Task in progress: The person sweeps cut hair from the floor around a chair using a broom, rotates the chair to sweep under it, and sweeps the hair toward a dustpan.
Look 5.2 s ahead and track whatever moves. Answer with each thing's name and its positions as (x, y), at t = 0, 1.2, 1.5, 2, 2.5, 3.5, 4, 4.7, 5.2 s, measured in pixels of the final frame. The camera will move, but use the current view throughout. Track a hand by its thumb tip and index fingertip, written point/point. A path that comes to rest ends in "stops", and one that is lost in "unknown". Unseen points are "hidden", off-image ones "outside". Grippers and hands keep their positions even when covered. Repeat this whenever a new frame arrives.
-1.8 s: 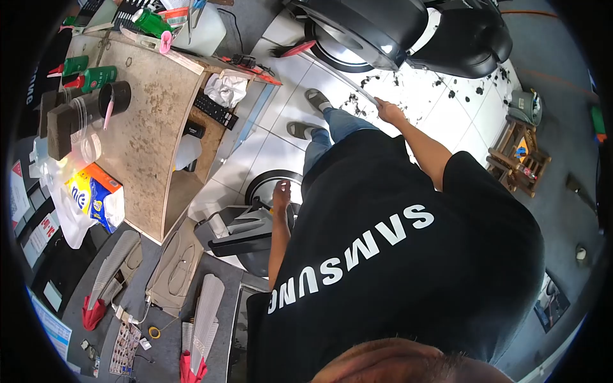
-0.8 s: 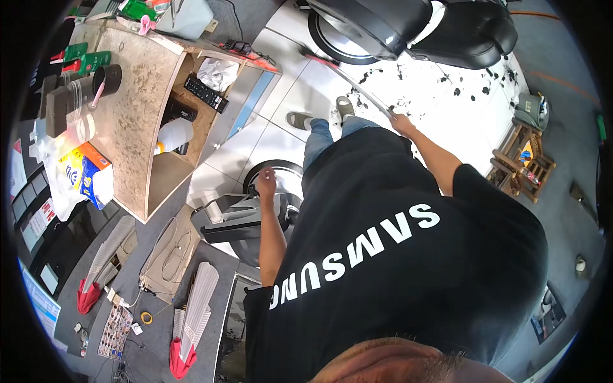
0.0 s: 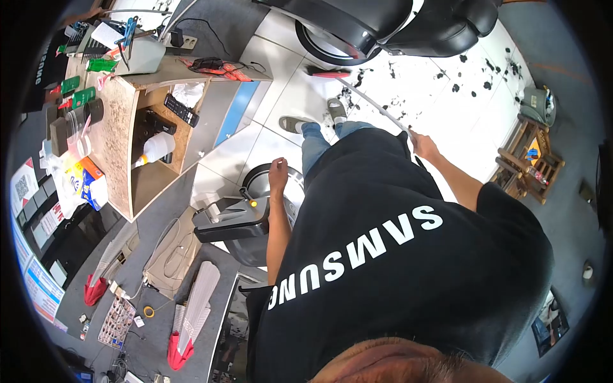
broom with red head: (369, 100) (330, 75) (362, 103) (309, 91) (332, 111) (323, 125) (325, 131) (323, 144) (378, 195)
crumpled white tissue: (188, 94) (188, 94) (188, 94) (188, 94) (188, 94) (197, 81) (194, 90) (324, 150) (338, 174)
left hand: (285, 161)/(283, 159) (296, 170)/(294, 169) (298, 181)/(298, 182) (275, 165)/(270, 165) (200, 106)/(173, 104) (191, 93)/(180, 87) (183, 109)/(171, 99) (318, 168)/(319, 155) (362, 197)/(368, 194)
right hand: (412, 137)/(408, 129) (367, 104)/(361, 94) (412, 128)/(403, 116) (343, 107)/(338, 101) (368, 132)/(368, 122) (351, 153)/(357, 144) (355, 158)/(357, 147) (336, 164)/(332, 174) (368, 205)/(367, 213)

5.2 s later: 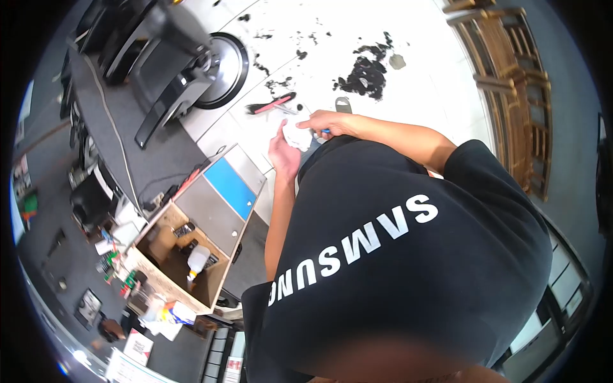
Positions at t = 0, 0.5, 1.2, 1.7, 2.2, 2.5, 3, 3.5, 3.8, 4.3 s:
broom with red head: (290, 111) (347, 85) (343, 84) (353, 87) (388, 94) (402, 100) (404, 104) (371, 92) (321, 84) (248, 93)
crumpled white tissue: (297, 134) (305, 121) (394, 130) (399, 151) (391, 160) (403, 153) (403, 153) (403, 153) (403, 153) hidden
left hand: (282, 131)/(288, 121) (327, 102)/(334, 105) (341, 90)/(340, 93) (341, 91)/(337, 96) (379, 87)/(381, 92) (392, 93)/(395, 98) (394, 101)/(395, 106) (368, 98)/(366, 102) (326, 91)/(325, 95) (272, 92)/(282, 98)
right hand: (297, 126)/(311, 130) (347, 102)/(343, 112) (430, 133)/(420, 129) (430, 166)/(422, 162) (428, 182)/(423, 179) (422, 188)/(412, 186) (406, 160)/(402, 159) (424, 133)/(418, 132) (359, 103)/(353, 111) (268, 103)/(274, 108)

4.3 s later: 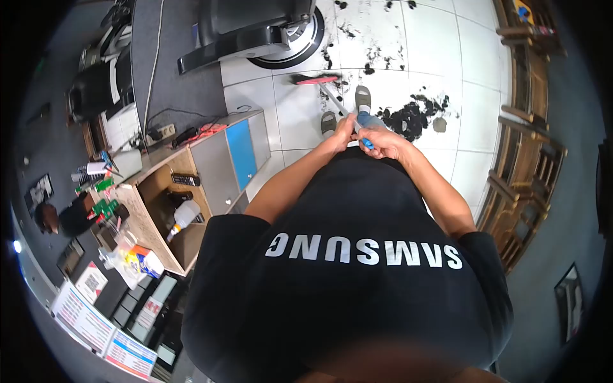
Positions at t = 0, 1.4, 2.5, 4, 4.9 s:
broom with red head: (337, 103) (306, 81) (285, 69) (262, 84) (280, 163)
black barber chair: (371, 268) (371, 268) (371, 268) (371, 268) (320, 255)
left hand: (354, 113)/(357, 122) (304, 168)/(305, 170) (295, 185)/(300, 186) (264, 216)/(269, 215) (336, 273)/(321, 277)
right hand: (359, 133)/(360, 140) (354, 87)/(343, 80) (332, 70)/(319, 62) (298, 83)/(288, 76) (297, 139)/(293, 140)

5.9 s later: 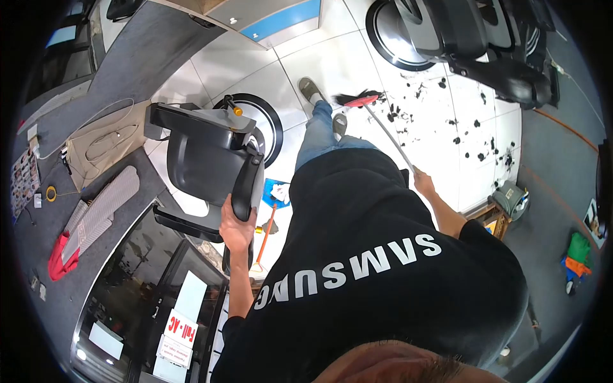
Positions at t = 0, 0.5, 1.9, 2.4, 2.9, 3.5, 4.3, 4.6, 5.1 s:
broom with red head: (387, 132) (348, 97) (337, 150) (269, 205) (259, 212) (241, 231) (230, 191) (209, 157) hidden
black barber chair: (209, 163) (230, 181) (212, 202) (199, 220) (201, 205) (202, 196) (201, 176) (199, 160) (200, 139)
left hand: (253, 209)/(232, 196) (253, 201)/(231, 190) (231, 169)/(216, 162) (211, 216)/(201, 199) (203, 243)/(200, 239) (205, 231)/(214, 225) (201, 225)/(215, 219) (201, 214)/(217, 208) (195, 193)/(211, 187)
right hand: (415, 175)/(413, 163) (374, 131)/(370, 121) (378, 187)/(371, 175) (285, 216)/(277, 210) (256, 205)/(253, 209) (221, 238)/(241, 218) (211, 202)/(231, 181) (190, 174)/(212, 146) (176, 115)/(185, 101)

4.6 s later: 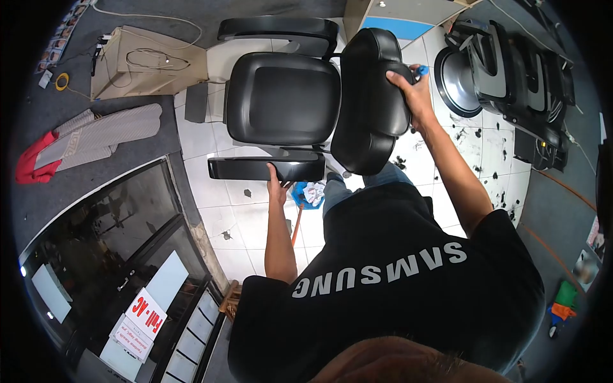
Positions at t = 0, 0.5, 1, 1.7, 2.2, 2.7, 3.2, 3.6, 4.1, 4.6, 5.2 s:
broom with red head: (420, 72) hidden hidden (367, 191) (274, 154) (378, 170) (361, 167) (372, 155) (407, 127) (388, 165) (378, 169)
black barber chair: (302, 101) (305, 83) (297, 82) (288, 82) stops
left hand: (269, 164)/(281, 169) (276, 136)/(287, 142) unknown
right hand: (390, 75)/(409, 69) (391, 23)/(390, 23) unknown

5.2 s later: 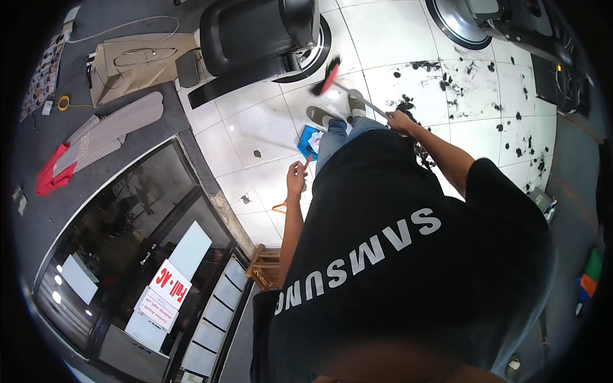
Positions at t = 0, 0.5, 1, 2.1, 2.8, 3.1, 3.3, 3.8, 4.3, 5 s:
broom with red head: (359, 99) (333, 90) (255, 117) (195, 114) (172, 124) (167, 123) (195, 129) (168, 123) (206, 110) (207, 109)
left hand: (301, 163)/(300, 162) (295, 166)/(294, 165) (267, 153)/(268, 154) (199, 185)/(202, 182) (187, 199)/(191, 198) (168, 194)/(172, 193) (170, 197)/(173, 195) (176, 206)/(180, 205) (176, 194)/(180, 194) (169, 177)/(173, 175)
right hand: (388, 121)/(386, 117) (378, 105)/(370, 97) (292, 116)/(286, 110) (220, 118)/(216, 110) (191, 134)/(188, 127) (183, 131)/(182, 125) (210, 147)/(209, 137) (185, 131)/(182, 126) (228, 138)/(225, 127) (230, 141)/(227, 129)

